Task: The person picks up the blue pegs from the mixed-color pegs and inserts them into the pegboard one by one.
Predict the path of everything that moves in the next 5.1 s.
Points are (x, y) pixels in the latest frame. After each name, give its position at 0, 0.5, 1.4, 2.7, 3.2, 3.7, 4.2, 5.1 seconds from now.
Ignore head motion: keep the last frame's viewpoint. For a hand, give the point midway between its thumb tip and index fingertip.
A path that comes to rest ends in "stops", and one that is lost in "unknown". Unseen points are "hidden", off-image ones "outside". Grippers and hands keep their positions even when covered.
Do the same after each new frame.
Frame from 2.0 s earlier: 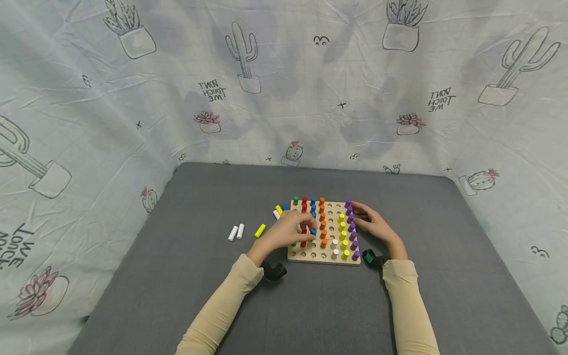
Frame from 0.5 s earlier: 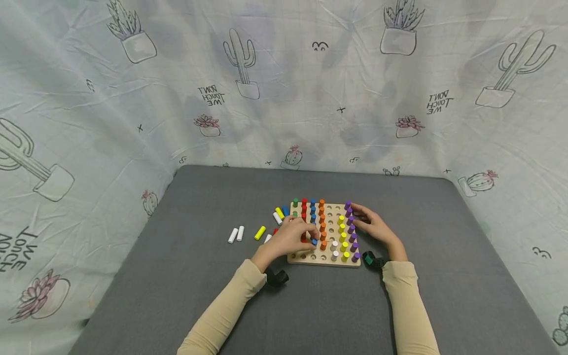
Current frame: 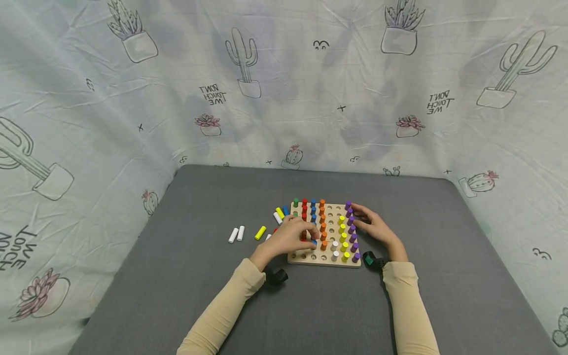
left hand: (315, 246) (310, 240) (293, 219) (287, 213) (286, 213) (286, 212) (286, 208) (284, 207)

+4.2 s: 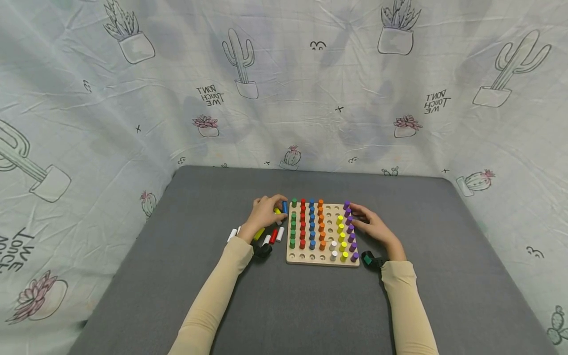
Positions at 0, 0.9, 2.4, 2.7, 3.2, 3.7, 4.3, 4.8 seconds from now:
blue peg: (285, 207) (283, 207) (285, 208) (288, 209) (293, 210) (299, 215) (302, 225) (303, 233)
left hand: (284, 209) (283, 208) (286, 209) (288, 210) (293, 211) (299, 216) (304, 227) (305, 235)

